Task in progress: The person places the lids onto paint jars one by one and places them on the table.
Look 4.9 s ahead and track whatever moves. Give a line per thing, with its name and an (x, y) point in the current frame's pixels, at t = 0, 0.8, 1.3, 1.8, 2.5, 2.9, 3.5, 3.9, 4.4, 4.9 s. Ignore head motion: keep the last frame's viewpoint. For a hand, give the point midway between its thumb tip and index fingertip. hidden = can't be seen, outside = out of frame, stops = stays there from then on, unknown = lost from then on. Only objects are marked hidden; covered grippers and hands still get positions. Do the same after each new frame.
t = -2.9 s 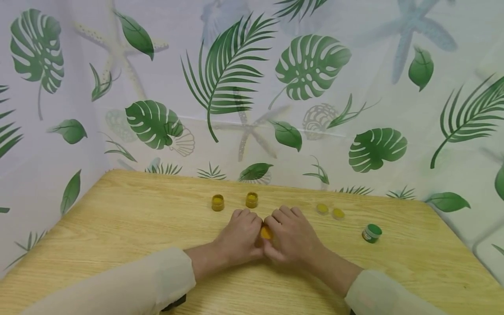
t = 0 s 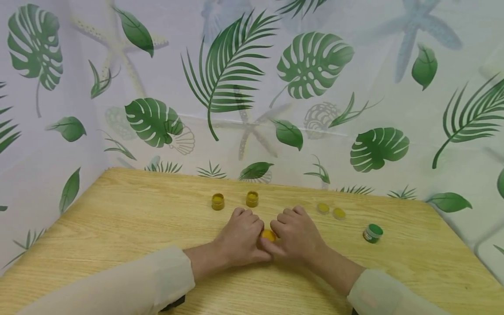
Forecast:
olive-yellow paint jar: (218, 201) (218, 201) (218, 201) (218, 201) (218, 201) (218, 201) (218, 201) (218, 201) (217, 202) (213, 210)
left hand: (272, 238) (272, 236) (271, 236) (272, 240) (257, 234) (225, 227) (221, 214) (223, 206) (226, 204) (221, 211)
right hand: (277, 230) (276, 230) (274, 229) (276, 230) (298, 233) (323, 236) (336, 232) (344, 217) (338, 209) (340, 215)

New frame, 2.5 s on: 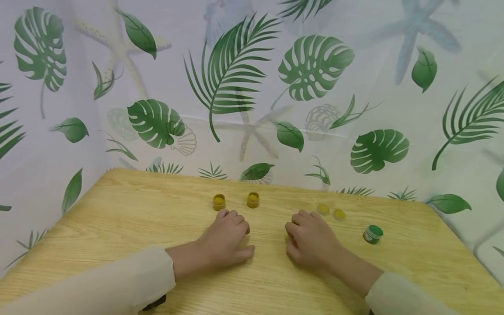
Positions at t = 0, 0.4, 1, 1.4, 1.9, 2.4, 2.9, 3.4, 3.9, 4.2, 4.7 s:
olive-yellow paint jar: (219, 203) (219, 203) (219, 203) (219, 203) (218, 202) (214, 211) (214, 228) (247, 236) (263, 236) stops
yellow-stained jar lid: (339, 214) (339, 214) (339, 214) (339, 214) (339, 214) (341, 219) (336, 229) (308, 235) (282, 236) (280, 230) (269, 233)
left hand: (258, 234) (226, 228) (222, 215) (224, 207) (227, 205) (223, 212) (223, 227) (253, 234) (266, 234) stops
right hand: (298, 233) (323, 237) (337, 233) (345, 218) (338, 210) (340, 216) (333, 224) (309, 231) (288, 230) (284, 226) (275, 227)

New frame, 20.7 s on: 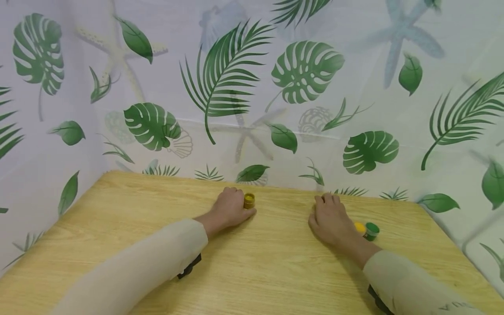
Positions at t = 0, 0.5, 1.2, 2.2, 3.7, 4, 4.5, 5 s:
olive-yellow paint jar: (249, 201) (253, 208) (250, 225) (256, 248) (255, 246) (258, 248) (253, 241) (256, 244)
yellow-stained jar lid: (315, 210) (314, 210) (290, 226) (276, 248) (256, 242) (258, 245) (253, 237) (256, 241)
left hand: (255, 204) (258, 209) (259, 226) (262, 245) (261, 245) (260, 247) (260, 239) (262, 243)
right hand: (317, 202) (317, 208) (294, 220) (282, 240) (264, 236) (266, 240) (263, 232) (265, 236)

